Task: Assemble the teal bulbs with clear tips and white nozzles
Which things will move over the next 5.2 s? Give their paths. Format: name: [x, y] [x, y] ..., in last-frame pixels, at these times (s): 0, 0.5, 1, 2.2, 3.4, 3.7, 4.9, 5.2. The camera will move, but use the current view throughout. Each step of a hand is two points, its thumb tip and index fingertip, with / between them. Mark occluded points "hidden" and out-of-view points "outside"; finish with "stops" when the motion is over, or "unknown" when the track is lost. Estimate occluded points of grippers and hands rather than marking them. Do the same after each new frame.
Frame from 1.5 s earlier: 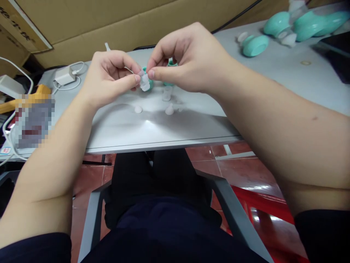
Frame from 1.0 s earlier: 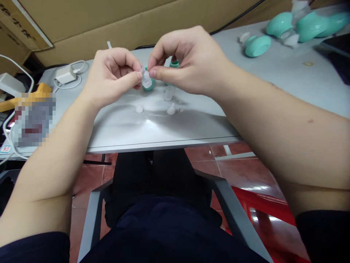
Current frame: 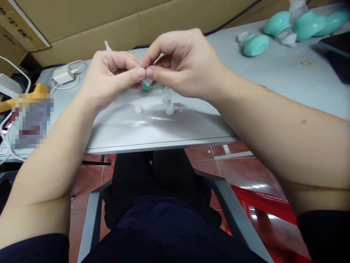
teal bulb: [147, 86] [147, 86] [147, 86] [147, 86] [147, 86] [148, 80] [130, 74] [131, 77]
clear plastic tip chamber: [147, 78] [145, 75] [145, 74] [149, 75] [164, 34] [162, 46] [152, 56] [151, 67]
left hand: [143, 80]/[140, 78] [142, 72]/[141, 74] [148, 80]/[137, 79] [140, 90]/[140, 75] [150, 77]/[140, 44] [148, 83]/[149, 74] [157, 73]/[144, 76] [153, 81]/[141, 78]
right hand: [134, 80]/[144, 74] [130, 88]/[143, 64] [136, 87]/[138, 60] [132, 85]/[142, 61] [139, 50]/[158, 27] [132, 56]/[146, 41] [146, 66]/[151, 59] [145, 75]/[147, 68]

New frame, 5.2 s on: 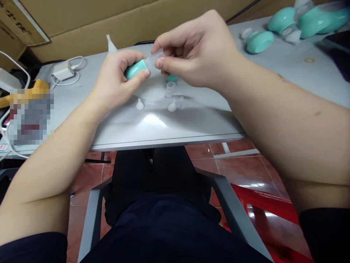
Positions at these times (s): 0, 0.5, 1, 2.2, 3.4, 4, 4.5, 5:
teal bulb: [136, 70] [134, 68] [136, 72] [127, 65] [129, 71] [131, 70] [132, 69] [148, 75]
clear plastic tip chamber: [154, 62] [154, 58] [153, 64] [140, 52] [146, 62] [148, 67] [144, 61] [147, 58]
white nozzle: [139, 104] [139, 104] [139, 104] [152, 67] [154, 57] [155, 65] [157, 54] [148, 42]
left hand: [156, 76]/[144, 74] [151, 68]/[146, 67] [150, 78]/[147, 75] [139, 62]/[149, 52] [149, 74]/[151, 64] [148, 76]/[154, 64] [147, 62]/[149, 62] [162, 55]/[152, 32]
right hand: [148, 71]/[150, 63] [138, 55]/[151, 56] [139, 69]/[148, 65] [151, 61]/[153, 65] [137, 70]/[158, 57] [138, 77]/[162, 70] [129, 61]/[134, 44] [151, 46]/[170, 47]

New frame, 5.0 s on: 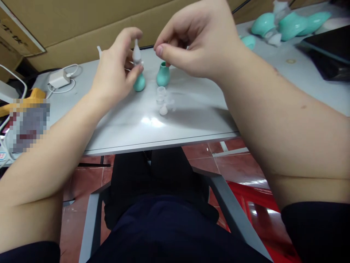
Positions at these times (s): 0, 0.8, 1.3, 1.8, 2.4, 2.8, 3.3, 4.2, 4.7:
teal bulb: [139, 81] [136, 88] stops
white nozzle: [163, 110] [163, 110] [157, 98] [150, 82] [142, 67] [141, 69] [143, 76] [145, 80] [153, 104]
small clear valve cap: [173, 107] [174, 105] [169, 98] [163, 89] [149, 66] [149, 73] [150, 75] [152, 79] [171, 101]
left hand: [150, 64]/[142, 42] [157, 109]/[172, 103] [158, 111]/[164, 106] [154, 85]/[146, 80] [154, 74]/[139, 61] [147, 70]/[141, 60] [160, 77]/[146, 69] [161, 83]/[151, 75] [149, 107]/[157, 105]
right hand: [138, 57]/[157, 56] [176, 106]/[171, 103] unknown

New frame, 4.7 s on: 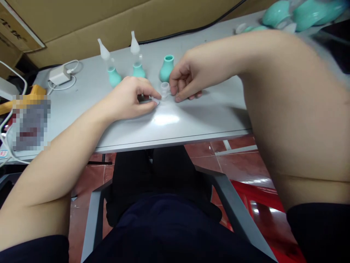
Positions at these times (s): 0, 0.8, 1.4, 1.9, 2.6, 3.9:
teal bulb: [139, 72] [147, 61] hidden hidden hidden hidden
clear plastic tip chamber: [137, 58] [151, 51] hidden hidden hidden hidden
white nozzle: [135, 44] [152, 36] hidden hidden hidden hidden
clear plastic tip chamber: [165, 90] [160, 83] [150, 71] [148, 69] [144, 61] [143, 69]
small clear valve cap: [173, 98] [172, 94] [160, 66] [155, 66] [152, 60] [150, 69]
left hand: [151, 104]/[159, 102] [160, 89]/[160, 88] [161, 77]/[156, 72] [158, 73]/[157, 62] [156, 61]/[152, 48] [162, 68]/[150, 80]
right hand: [179, 98]/[175, 96] [181, 92]/[179, 96] [153, 70]/[159, 65] [144, 75]/[156, 67] [136, 73]/[155, 51] [139, 76]/[149, 69]

